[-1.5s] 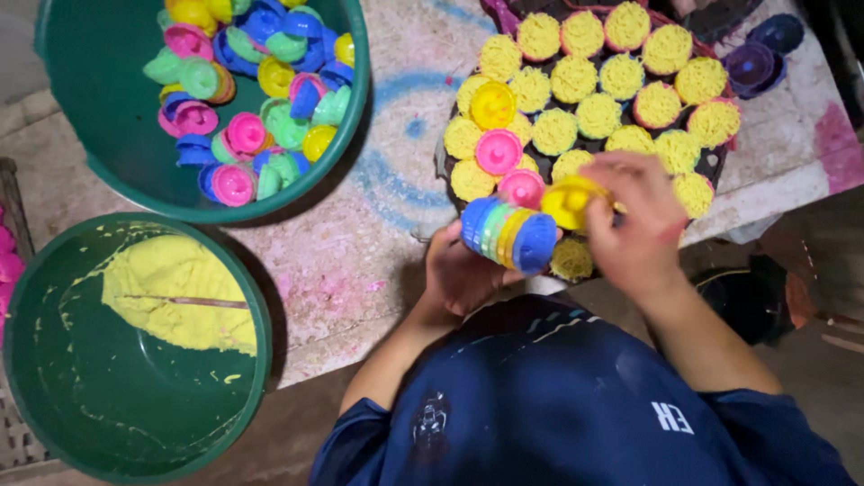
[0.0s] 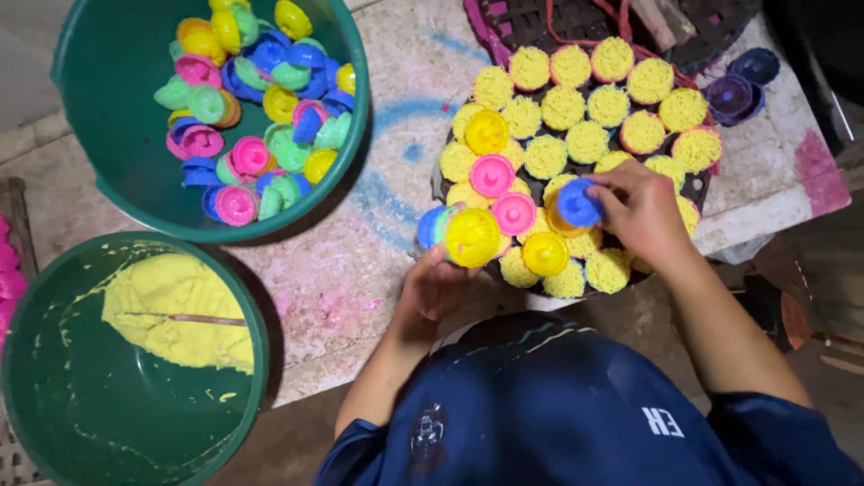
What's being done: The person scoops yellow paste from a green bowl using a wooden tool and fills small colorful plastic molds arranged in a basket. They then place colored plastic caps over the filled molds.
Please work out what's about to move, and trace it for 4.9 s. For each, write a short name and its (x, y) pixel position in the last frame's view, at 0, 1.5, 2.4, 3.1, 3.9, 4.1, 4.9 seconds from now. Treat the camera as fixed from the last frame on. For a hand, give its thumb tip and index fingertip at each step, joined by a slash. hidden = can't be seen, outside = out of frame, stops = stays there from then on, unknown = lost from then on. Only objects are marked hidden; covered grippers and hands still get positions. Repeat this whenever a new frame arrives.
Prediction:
stack of colorful plastic molds: (459, 234) (469, 195) (452, 161) (529, 77) (571, 130) hidden hidden
blue plastic mold: (581, 203) hidden (537, 185) stops
yellow plastic mold: (471, 238) (475, 145) (522, 143) stops
green plastic mold: hidden (483, 195) (503, 96) stops
green plastic mold: hidden hidden hidden hidden (573, 125) (594, 106) (588, 81)
left hand: (440, 244)/(469, 216) (451, 190)/(487, 178) (432, 160)/(466, 153) (472, 109)/(507, 111) (397, 191)/(417, 177) (390, 199)/(408, 183) (361, 243)/(375, 228)
right hand: (591, 193)/(588, 179) (490, 184)/(475, 168) (516, 97)/(515, 41) (541, 59)/(536, 53) (586, 119)/(585, 105) (616, 96)/(614, 85) (562, 138)/(561, 119)

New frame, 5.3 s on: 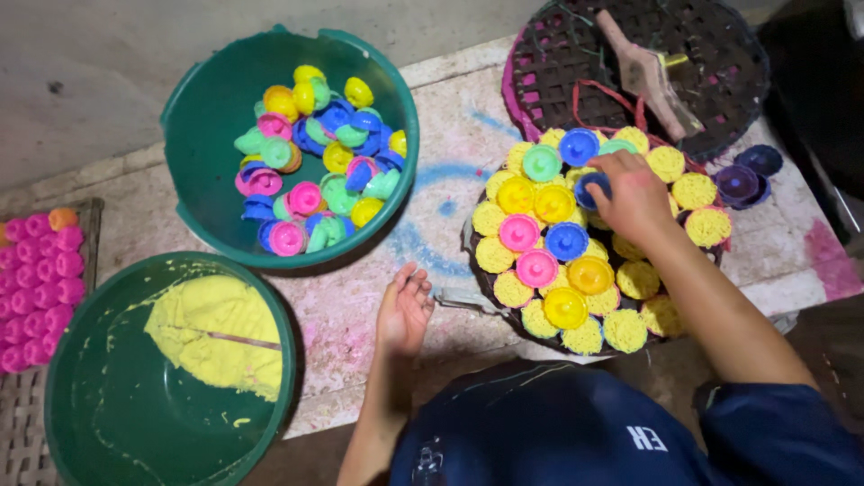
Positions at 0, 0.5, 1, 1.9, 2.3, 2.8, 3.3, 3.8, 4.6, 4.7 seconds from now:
stack of pink, yellow and green molds: hidden hidden hidden (300, 198) (297, 212) (364, 153) (636, 232) (653, 279) (672, 340) (677, 333)
stack of pink and green molds: hidden hidden hidden hidden hidden (305, 190) (328, 150) (490, 273) (527, 296) (527, 297)
left hand: (398, 279)/(412, 265) (342, 319)/(351, 302) (229, 261)/(220, 235) (319, 246)/(304, 188) (318, 239)/(300, 214) (316, 196)/(303, 158) (329, 153)/(315, 127) (485, 273)/(482, 250) (524, 300)/(525, 277) (524, 301)/(525, 278)
right hand: (588, 189)/(588, 162) (422, 216)/(408, 205) (288, 193)/(271, 182) (293, 189)/(297, 172) (287, 225)/(278, 205) (370, 150)/(355, 145) (656, 230)/(656, 221) (671, 273)/(664, 269) (693, 333)/(695, 319) (698, 321)/(699, 308)

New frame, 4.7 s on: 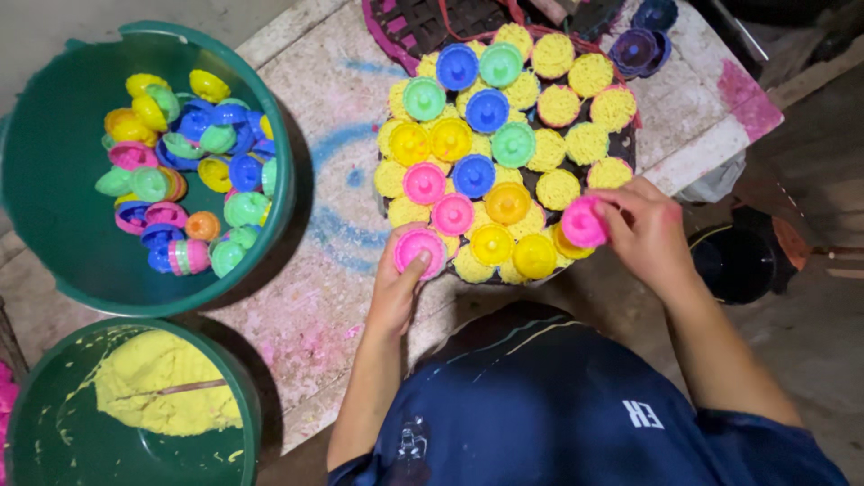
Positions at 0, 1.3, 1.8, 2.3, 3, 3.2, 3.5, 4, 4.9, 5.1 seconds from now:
stack of pink, yellow and green molds: (583, 224) (547, 205) stops
stack of pink and green molds: (419, 252) (559, 142) (596, 187) (596, 143) (599, 152) (600, 155) stops
left hand: (428, 253)/(424, 228) (499, 210)/(498, 199) (492, 206)/(494, 200) (454, 227)/(447, 206) (292, 280)/(278, 264) (222, 248)/(205, 229) (284, 230)/(250, 187) (232, 223)/(195, 191) (420, 253)/(418, 206) (441, 250)/(439, 200)
right hand: (593, 206)/(591, 193) (580, 135)/(579, 120) (619, 173)/(616, 157) (605, 128)/(613, 112) (562, 153)/(545, 140) (524, 155)/(512, 139) (449, 214)/(432, 196) (410, 227)/(392, 214) (606, 135)/(597, 126) (606, 145)/(593, 136)

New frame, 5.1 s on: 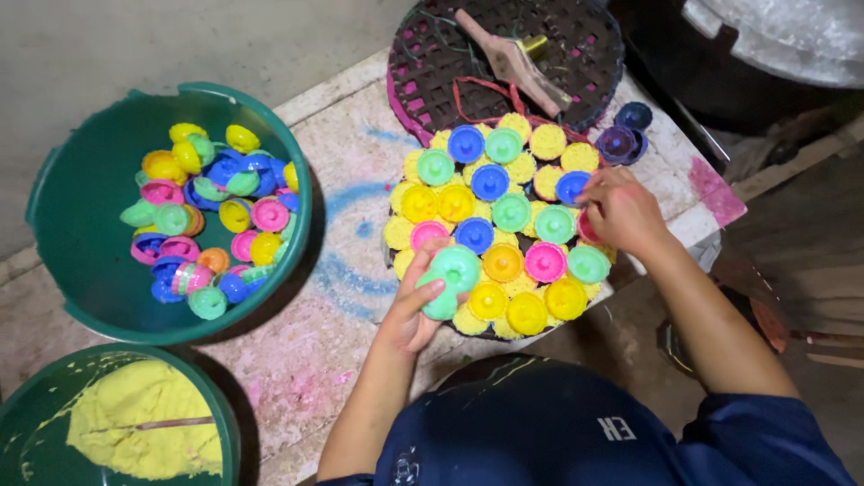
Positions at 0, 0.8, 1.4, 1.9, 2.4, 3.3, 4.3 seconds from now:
stack of green molds: (450, 277) (454, 286) (452, 283) (516, 180) (547, 150) hidden (545, 163)
green plastic mold: hidden hidden (592, 158) (575, 163) stops
yellow plastic mold: hidden hidden hidden hidden hidden (256, 250) (531, 125)
left hand: (442, 285)/(443, 242) (459, 270)/(460, 240) (447, 264)/(450, 244) (469, 264)/(431, 223) (413, 284)/(383, 253) (259, 260)/(234, 239) (459, 202)/(446, 163)
right hand: (593, 208)/(582, 199) (544, 197)/(545, 189) (609, 181)/(602, 169) (539, 202)/(537, 191) (567, 170)/(546, 162) (485, 185)/(481, 166) (542, 111)/(541, 107)

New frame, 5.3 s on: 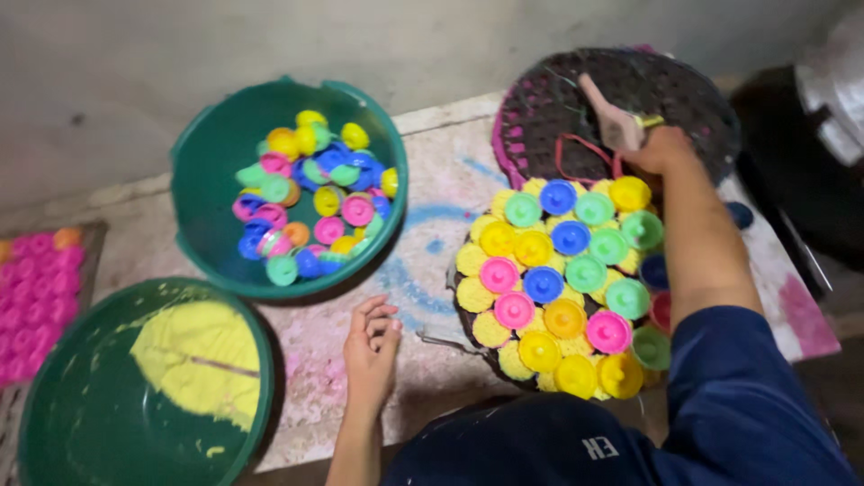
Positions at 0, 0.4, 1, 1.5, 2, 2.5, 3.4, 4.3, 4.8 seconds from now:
wooden dough press: (618, 124) (487, 163) outside outside outside outside outside outside (124, 480)
wooden paste spatula: (223, 366) (223, 366) (223, 366) (223, 366) (223, 366) (223, 366) (198, 396) (237, 405) (221, 361)
left hand: (397, 325)/(385, 300) (441, 360)/(393, 315) outside/(292, 458) outside outside outside outside (155, 478)/(133, 476) outside/(104, 482)
right hand: (615, 155)/(645, 145) (532, 208)/(528, 188) (392, 242)/(389, 245) outside outside (57, 420)/(22, 441) outside/(164, 475) (165, 421)/(181, 404) (190, 373)/(168, 376)

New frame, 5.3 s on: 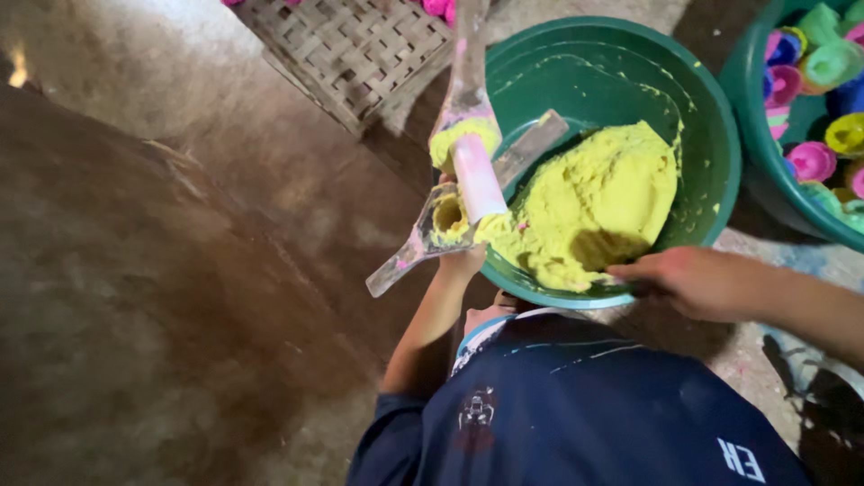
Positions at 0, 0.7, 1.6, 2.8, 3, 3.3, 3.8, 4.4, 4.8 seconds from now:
wooden dough press: (466, 189) (538, 202) (532, 128) (526, 187) (541, 191) (530, 187) (507, 125) (479, 78) (808, 361)
wooden paste spatula: (610, 279) (576, 222) (595, 200) (616, 236) (614, 221) (616, 237) (572, 211) (582, 224) (583, 252)
left hand: (494, 214)/(482, 185) (548, 230)/(561, 170) (559, 160)/(497, 84) (547, 216)/(544, 153) (560, 221)/(561, 148) (551, 206)/(543, 145) (531, 159)/(518, 109) (501, 141)/(498, 122) (706, 375)/(736, 338)
right hand: (660, 297)/(605, 269) (604, 243)/(602, 231) (606, 233)/(600, 195) (699, 264)/(673, 243) (677, 245)/(667, 228) (664, 263)/(634, 237) (614, 241)/(598, 198) (600, 249)/(589, 193) outside

